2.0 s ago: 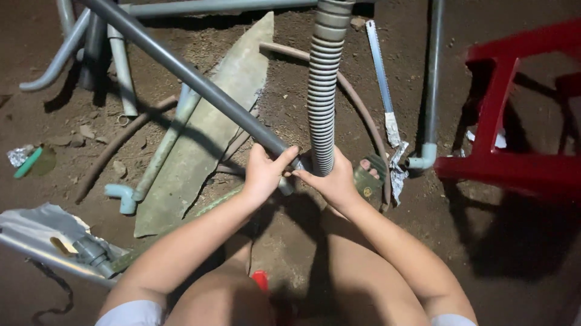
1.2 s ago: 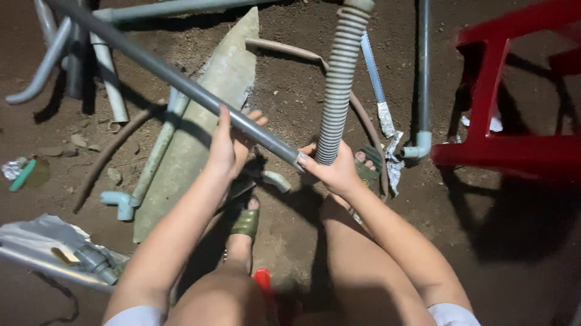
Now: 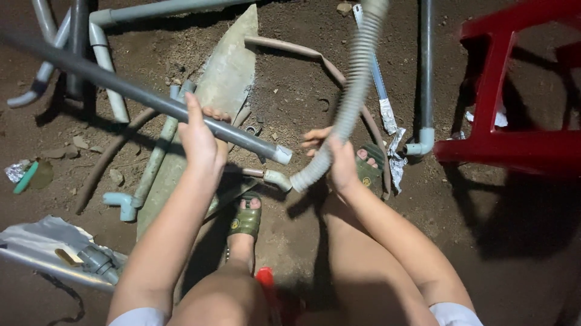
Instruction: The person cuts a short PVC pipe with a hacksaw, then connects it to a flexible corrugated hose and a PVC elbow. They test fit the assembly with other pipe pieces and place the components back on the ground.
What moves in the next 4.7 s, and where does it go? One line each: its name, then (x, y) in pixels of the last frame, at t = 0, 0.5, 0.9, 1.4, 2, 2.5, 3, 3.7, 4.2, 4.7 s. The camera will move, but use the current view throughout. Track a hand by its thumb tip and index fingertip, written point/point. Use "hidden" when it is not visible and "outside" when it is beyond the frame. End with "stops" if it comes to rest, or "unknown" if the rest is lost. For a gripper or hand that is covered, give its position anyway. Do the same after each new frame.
dark gray PVC pipe with taped end: (141, 95) (129, 114) (120, 109) (118, 110) (114, 117) (114, 167) (88, 106) (120, 120) (111, 121) (109, 141)
gray corrugated hose: (354, 100) (400, 123) (405, 129) (402, 144) (372, 142) (344, 148) (316, 125) (330, 170) (306, 158) (274, 191)
left hand: (184, 95)/(200, 110) (138, 99)/(163, 113) (145, 95)/(165, 111) (143, 96)/(162, 108) (129, 110)/(150, 114) (124, 183)/(145, 155) (92, 94)/(119, 99) (167, 122)/(168, 134) (102, 101)/(115, 124) (66, 131)/(97, 143)
right hand: (329, 135)/(319, 135) (348, 134)/(338, 129) (327, 145)/(321, 130) (321, 157)/(319, 136) (331, 154)/(326, 160) (332, 153)/(318, 167) (305, 171)/(297, 162) (289, 189)/(296, 173) (306, 169)/(297, 143) (354, 156)/(356, 161)

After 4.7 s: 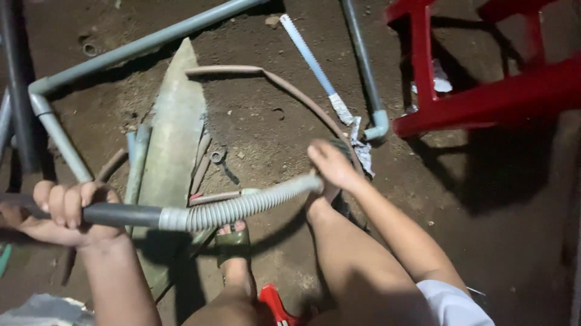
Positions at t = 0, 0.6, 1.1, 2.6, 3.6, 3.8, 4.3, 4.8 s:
dark gray PVC pipe with taped end: (54, 208) (75, 217) (109, 203) (128, 222) (71, 234) (72, 235) (77, 233) (87, 227)
gray corrugated hose: (243, 206) (247, 200) (297, 217) (311, 179) (271, 155) (273, 160) (276, 164) (279, 166)
left hand: (3, 211)/(42, 213) (22, 216)/(38, 225) (113, 196)/(134, 212) (146, 205)/(159, 208) (82, 217)/(98, 216) (90, 215)/(106, 215) (93, 214)/(109, 212) (101, 211)/(117, 210)
right hand: (312, 150)/(317, 154) (319, 155)/(313, 169) (344, 142)/(344, 147) (367, 121)/(358, 130) (342, 132)/(337, 139) (343, 130)/(337, 135) (343, 132)/(340, 138) (345, 130)/(342, 136)

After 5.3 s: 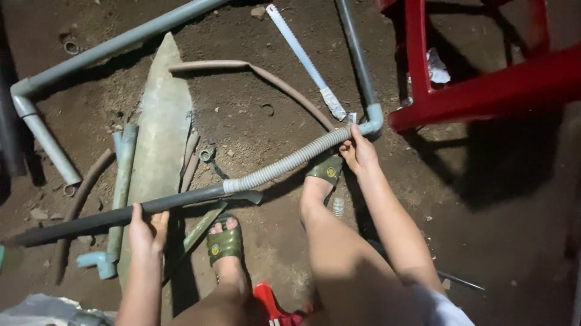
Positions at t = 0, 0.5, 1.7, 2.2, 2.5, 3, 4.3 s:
dark gray PVC pipe with taped end: (118, 216) (126, 213) (132, 223) (140, 216) (134, 211) (133, 216) (131, 209)
gray corrugated hose: (289, 163) (289, 155) (310, 151) (285, 168) (280, 169) stops
long gray pipe with blue elbow: (357, 56) (357, 56) (350, 33) (359, 37) (354, 41) (342, 44) (339, 52)
left hand: (132, 200)/(144, 203) (172, 188)/(170, 193) (326, 166)/(314, 150) (311, 173)/(315, 142) (309, 177)/(315, 144) (322, 179)/(311, 158) (316, 183)/(302, 165)
right hand: (351, 124)/(353, 132) (354, 127)/(349, 126) (359, 116)/(362, 116) (364, 123)/(359, 122) (351, 136)/(351, 128) (357, 130)/(346, 126) (353, 139)/(345, 135)

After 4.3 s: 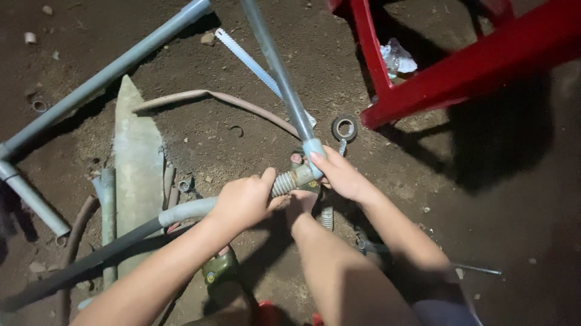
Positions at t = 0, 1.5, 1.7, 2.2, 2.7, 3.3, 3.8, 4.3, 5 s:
dark gray PVC pipe with taped end: (82, 265) (60, 281) (58, 288) (65, 293) (90, 239) (176, 143) hidden hidden (166, 187)
gray corrugated hose: (241, 197) (216, 157) (218, 168) (241, 195) (206, 72) (220, 7) hidden hidden (38, 194)
long gray pipe with blue elbow: (277, 71) outside (273, 2) (286, 54) (234, 70) stops
left hand: (281, 202)/(265, 185) (233, 152)/(231, 147) (236, 164)/(231, 153) (274, 184)/(265, 180) (212, 55)/(232, 69) (6, 172)/outside (82, 240)/(75, 244) (54, 232)/(54, 234) (23, 235)/(15, 249)
right hand: (312, 152)/(306, 147) (347, 135)/(347, 144) (338, 136)/(337, 146) (319, 142)/(321, 144) (250, 187)/(250, 138) outside unknown

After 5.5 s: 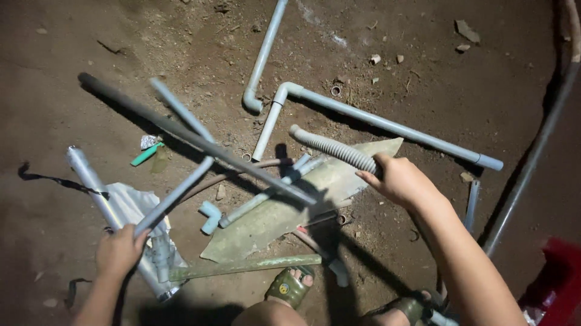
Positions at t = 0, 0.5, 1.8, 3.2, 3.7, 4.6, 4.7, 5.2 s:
dark gray PVC pipe with taped end: (434, 254) hidden (432, 240) (379, 268) (338, 254) (334, 260) (332, 260) (330, 254)
gray corrugated hose: (336, 149) (322, 141) (322, 139) (258, 176) (240, 182) (250, 183) (251, 186) (240, 164)
long gray pipe with blue elbow: (531, 163) (531, 163) (531, 163) (531, 163) (563, 289) (570, 293) (570, 293) (541, 275)
straight dark gray PVC pipe: (195, 139) (178, 145) stops
bent light blue pipe: (202, 168) (184, 171) (177, 176) stops
left hand: (148, 233)/(134, 235) (167, 173)/(162, 175) (273, 116)/(277, 110) (312, 238)/(324, 229) (285, 229)/(295, 222) stops
right hand: (361, 176)/(373, 165) (348, 167)/(358, 155) (341, 173)/(347, 149) outside outside/(488, 322) outside outside outside

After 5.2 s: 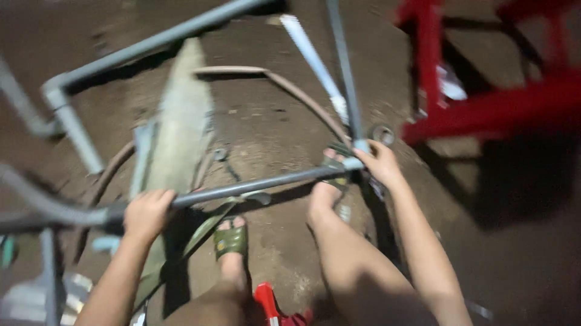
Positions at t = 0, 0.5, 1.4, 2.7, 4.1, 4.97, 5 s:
dark gray PVC pipe with taped end: (227, 191) (210, 207) (282, 151) (285, 166) (207, 199) (205, 188) (208, 188)
gray corrugated hose: (45, 205) (6, 236) (125, 145) (83, 199) outside outside outside
long gray pipe with blue elbow: (345, 72) (296, 23) stops
left hand: (173, 206)/(172, 197) (181, 212)/(184, 203) (48, 197)/outside outside/(14, 188) (21, 174)/(14, 170) (12, 178)/(18, 179) (18, 175)/(23, 176)
right hand: (355, 152)/(366, 142) (282, 213)/(267, 182) (333, 181)/(334, 172) (318, 172)/(327, 158) (298, 203)/(309, 207) (286, 196)/(297, 175) (287, 196)/(297, 177)

